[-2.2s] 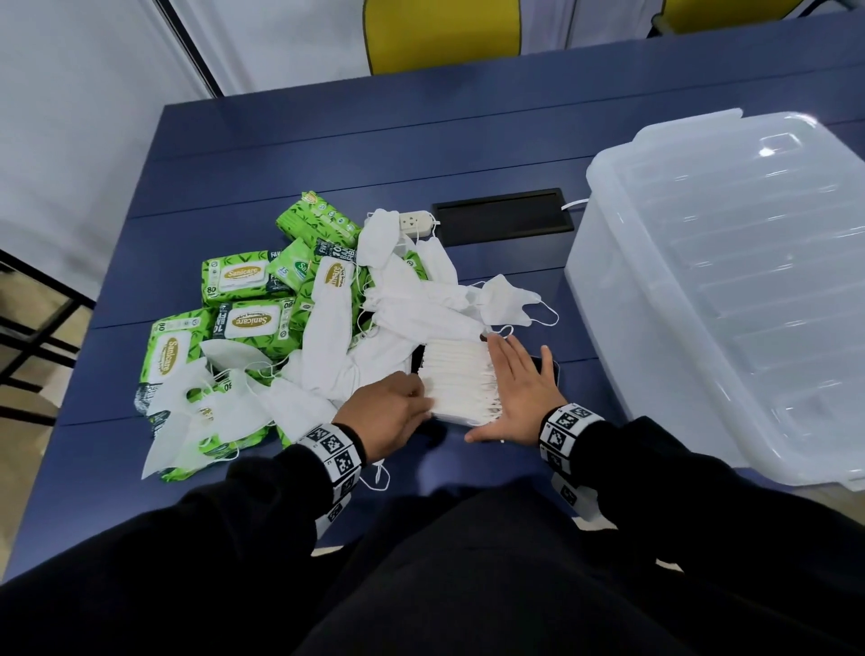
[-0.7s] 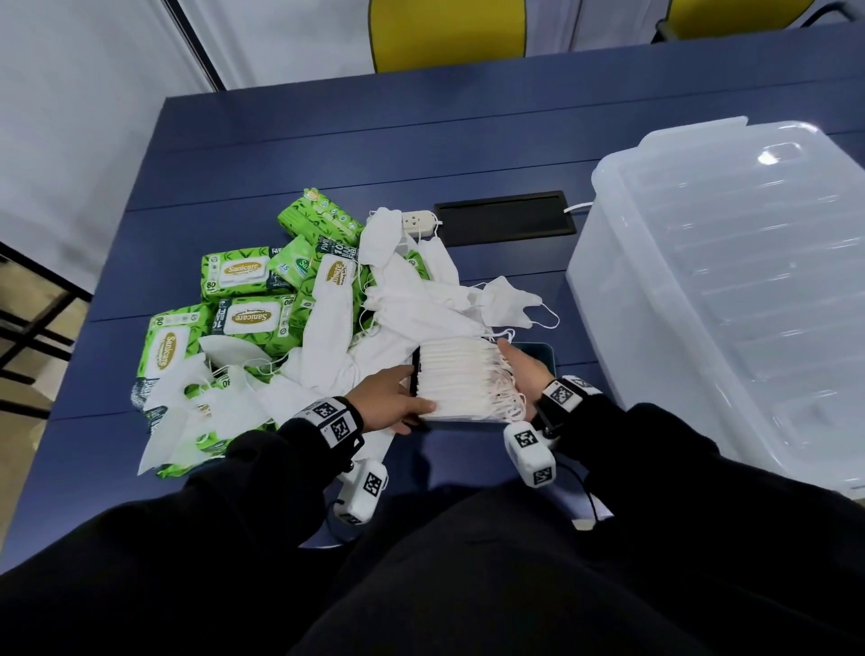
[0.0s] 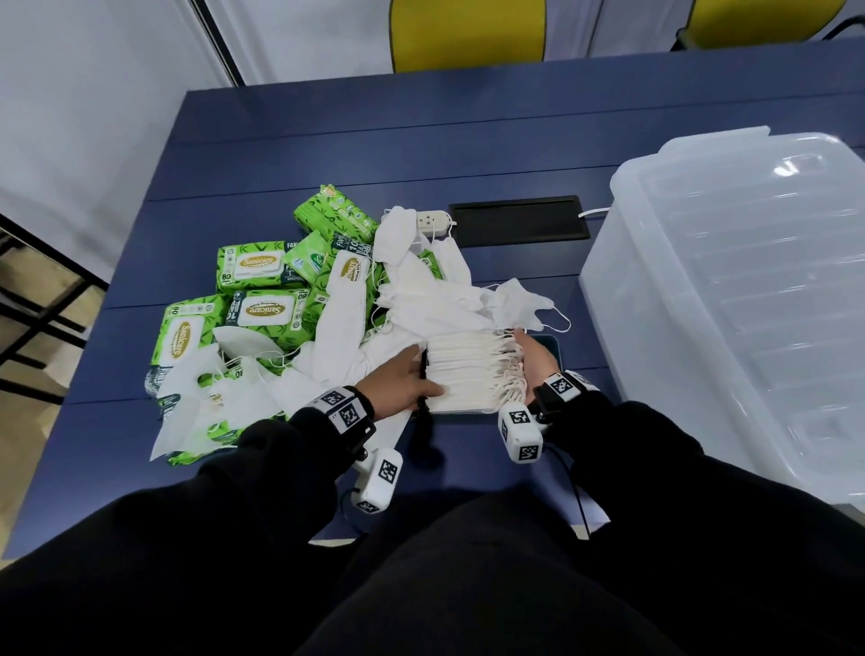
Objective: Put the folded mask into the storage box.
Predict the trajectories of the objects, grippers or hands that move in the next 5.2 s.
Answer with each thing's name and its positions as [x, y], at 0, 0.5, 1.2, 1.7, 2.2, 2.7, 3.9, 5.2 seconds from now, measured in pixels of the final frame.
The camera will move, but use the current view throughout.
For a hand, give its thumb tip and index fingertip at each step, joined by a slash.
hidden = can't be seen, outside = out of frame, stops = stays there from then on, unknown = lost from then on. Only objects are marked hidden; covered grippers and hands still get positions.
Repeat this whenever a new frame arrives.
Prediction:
bunch of white face masks: [342, 322] [342, 322] [342, 322] [342, 322] [342, 322] [342, 322] [255, 293] [166, 283]
white face mask: [437, 315] [437, 315] [437, 315] [437, 315] [437, 315] [427, 307] [335, 270] [228, 295]
left hand: [444, 391]/[438, 350] [472, 419]/[438, 324] [468, 433]/[454, 326] [461, 427]/[458, 335] [461, 429]/[454, 331] [387, 335]/[382, 310] [294, 318]/[295, 303] [238, 296]/[225, 262]
right hand: [508, 327]/[498, 346] [499, 330]/[486, 354] [493, 328]/[482, 352] [504, 338]/[519, 330] [484, 318]/[492, 310] [471, 292]/[469, 291] [411, 282]/[402, 276] [330, 328]/[329, 311]

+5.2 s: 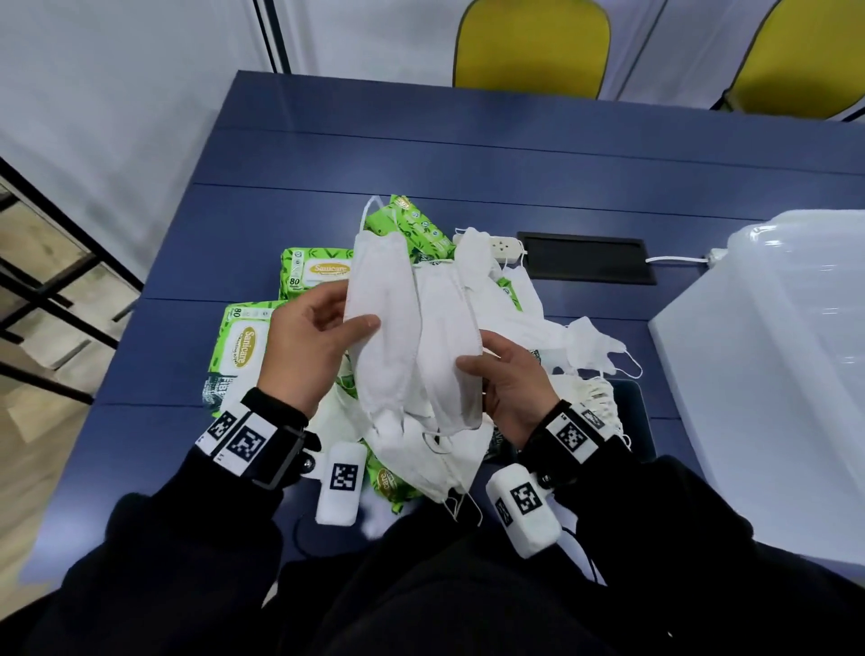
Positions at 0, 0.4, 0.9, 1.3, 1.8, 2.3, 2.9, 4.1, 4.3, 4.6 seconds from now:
bunch of white face masks: [383, 325] [441, 398] [453, 427] [465, 398] [506, 408] [505, 402] [480, 391] [435, 402] [460, 417] [477, 421]
white face mask: hidden hidden hidden [403, 390] [408, 391] [416, 369] hidden hidden hidden hidden
left hand: [374, 323]/[366, 285] [412, 338]/[431, 341] [458, 406]/[463, 341] [426, 340]/[398, 293] [375, 417]/[370, 392] [362, 318]/[367, 319] [451, 417]/[433, 396] [350, 378]/[344, 366] [264, 386]/[261, 385] [347, 407]/[352, 392]
right hand: [457, 366]/[451, 345] [450, 352]/[427, 369] [461, 347]/[414, 366] [450, 379]/[421, 377] [513, 362]/[470, 381] [503, 352]/[464, 373] [499, 338]/[462, 348] [464, 352]/[448, 350] [481, 355]/[465, 357] [505, 355]/[491, 357]

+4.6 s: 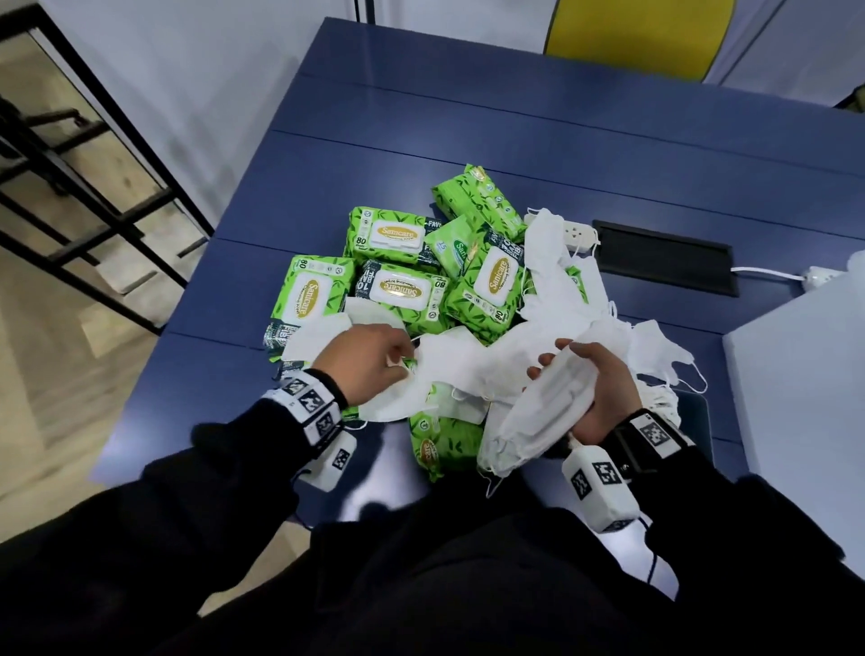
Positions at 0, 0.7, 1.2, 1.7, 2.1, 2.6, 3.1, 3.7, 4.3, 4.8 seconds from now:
bunch of white face masks: [541, 410] [592, 427] [548, 414] [546, 404] [540, 414] [537, 389] [532, 414] [532, 424] [551, 381] [519, 360]
white face mask: [457, 360] [536, 350] [510, 347] [503, 367] [536, 312] [547, 360] [520, 338] hidden hidden hidden
left hand: [403, 373]/[408, 359] [525, 360]/[509, 338] [510, 327]/[522, 319] [495, 342]/[511, 330] [502, 330]/[514, 314] [494, 369]/[526, 370] [494, 326]/[501, 318] [550, 385]/[575, 363] [551, 422]/[527, 391] [513, 350]/[523, 328]
right hand: [573, 347]/[557, 347] [612, 366]/[606, 380] [597, 331]/[529, 354] [590, 322]/[521, 335] [585, 322]/[519, 337] [552, 344]/[519, 341] [557, 324]/[509, 343] [559, 331]/[527, 351] [570, 332]/[558, 348] [540, 287]/[515, 301]

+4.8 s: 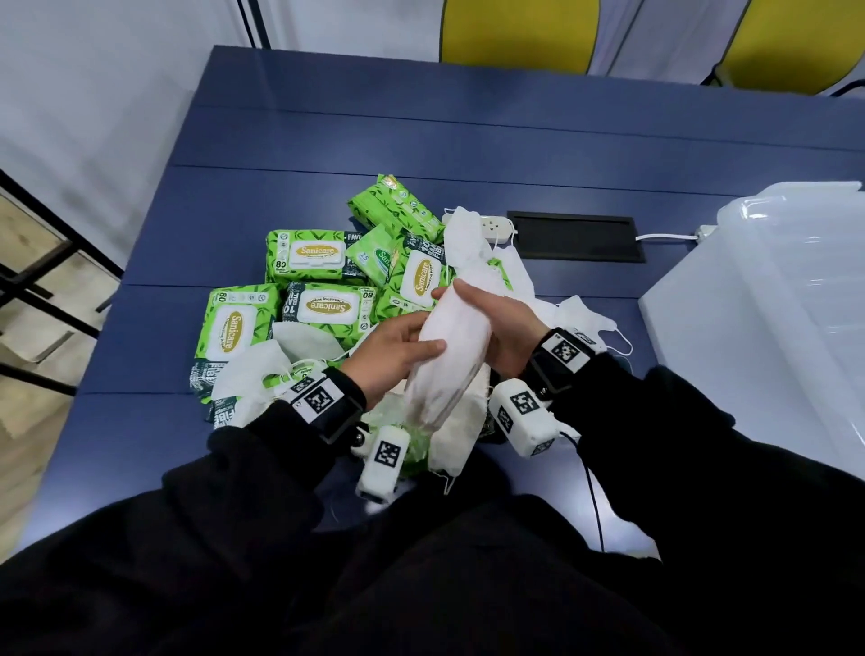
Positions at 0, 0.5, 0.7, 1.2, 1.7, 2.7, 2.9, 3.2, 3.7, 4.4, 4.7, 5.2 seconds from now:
bunch of white face masks: [447, 354] [367, 348] [358, 353] [331, 356] [395, 357] [385, 333] [414, 374] [417, 381] [357, 365] [405, 370] [392, 337] [375, 340]
white face mask: hidden [435, 371] [429, 368] [419, 337] [387, 281] [424, 369] hidden hidden hidden hidden hidden hidden
white face mask: [459, 430] [459, 430] [459, 430] [459, 430] [459, 430] [459, 430] [459, 430] [459, 430] [452, 413] [371, 300] [367, 300] [410, 314]
left hand: [439, 346]/[447, 323] [363, 342]/[363, 328] [355, 354]/[356, 331] [329, 363]/[329, 340] [386, 351]/[384, 324] [369, 348]/[382, 315] [402, 358]/[423, 336] [438, 368]/[425, 343] [362, 354]/[346, 334] [383, 323]/[385, 310] [386, 321]/[394, 305] [370, 338]/[371, 318]
right hand: [453, 281]/[435, 299] [467, 375]/[458, 339] [432, 375]/[448, 346] [471, 322]/[458, 312] [451, 306]/[441, 296] [449, 357]/[434, 329] [441, 350]/[441, 310] [436, 343]/[445, 306] [474, 398]/[467, 346] [443, 333]/[410, 324] [413, 332]/[404, 301] [436, 319]/[438, 308]

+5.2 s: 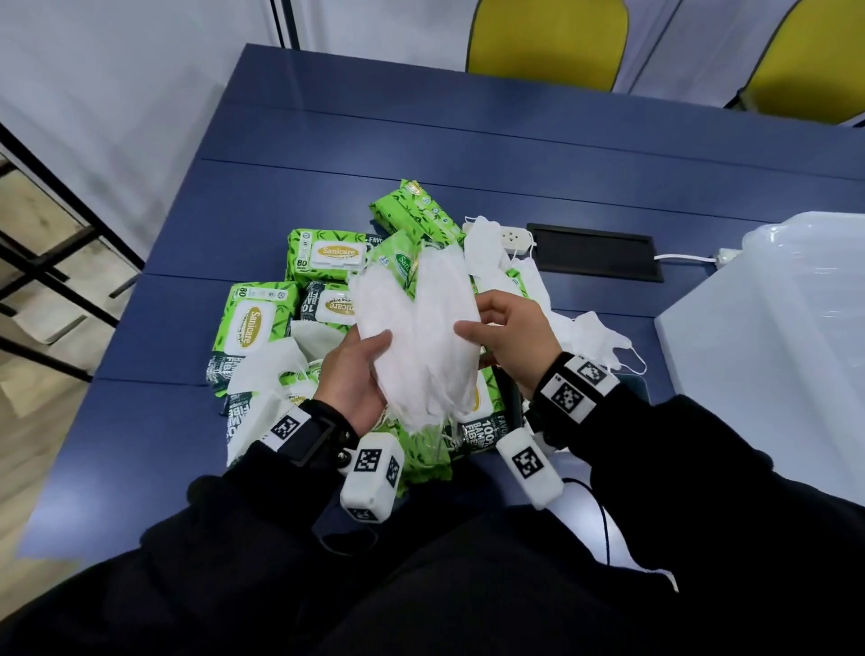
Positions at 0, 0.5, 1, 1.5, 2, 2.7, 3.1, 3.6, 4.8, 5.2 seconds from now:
bunch of white face masks: [395, 345] [367, 337] [391, 329] [489, 440] [420, 418] [432, 405] [433, 403] [444, 398] [435, 397] [449, 401]
white face mask: [446, 325] [471, 329] [476, 387] hidden hidden hidden hidden hidden hidden hidden
left hand: [390, 343]/[391, 323] [358, 331]/[359, 310] [389, 325]/[400, 292] [452, 425]/[479, 409] [407, 421]/[426, 404] [445, 448]/[428, 377] [424, 455]/[414, 382] [436, 442]/[435, 370] [406, 439]/[418, 377] [429, 460]/[431, 380]
right hand: [459, 328]/[461, 317] [461, 345]/[460, 327] [481, 387]/[464, 370] [466, 406]/[460, 407] [497, 360]/[484, 358] [466, 374]/[465, 388] [517, 321]/[525, 344] [467, 351]/[467, 365] [494, 344]/[506, 354] [485, 349]/[482, 330]

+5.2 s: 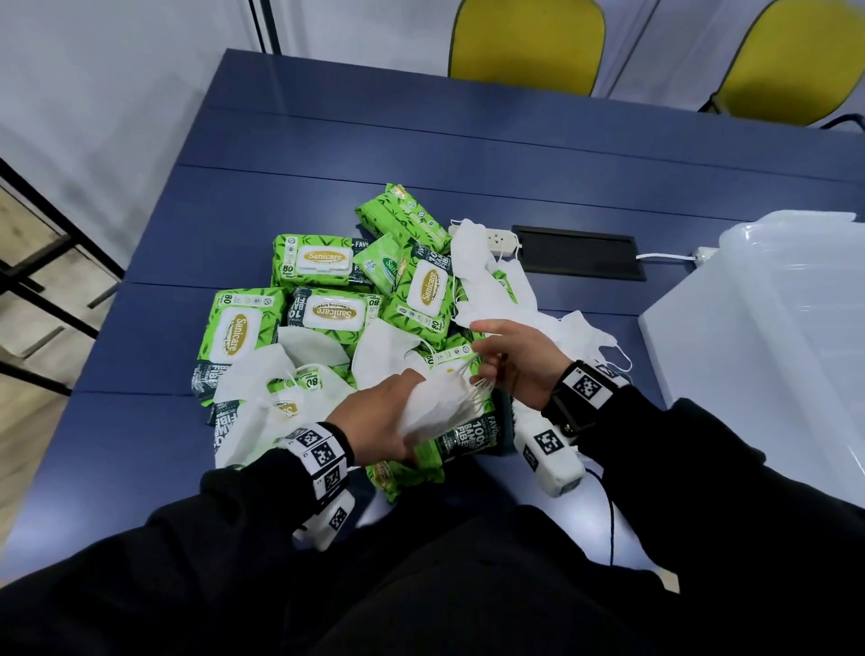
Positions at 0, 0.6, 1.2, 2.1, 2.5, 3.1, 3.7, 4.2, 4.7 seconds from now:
bunch of white face masks: [439, 403] [463, 410] [468, 358] [450, 367] [436, 376] [439, 358] [448, 344] [463, 369] [479, 376]
left hand: [421, 463]/[421, 383] [470, 448]/[470, 406] [492, 380]/[478, 327] [441, 399]/[440, 347] [423, 416]/[421, 361] [454, 403]/[422, 332] [474, 375]/[450, 308] [452, 407]/[447, 342] [486, 400]/[455, 354]
right hand: [474, 351]/[470, 332] [479, 309]/[461, 289] [464, 309]/[448, 296] [465, 373]/[472, 359] [474, 329]/[482, 340] [472, 294]/[475, 268] [494, 224]/[462, 243] [536, 303]/[531, 306] [554, 306]/[554, 304]

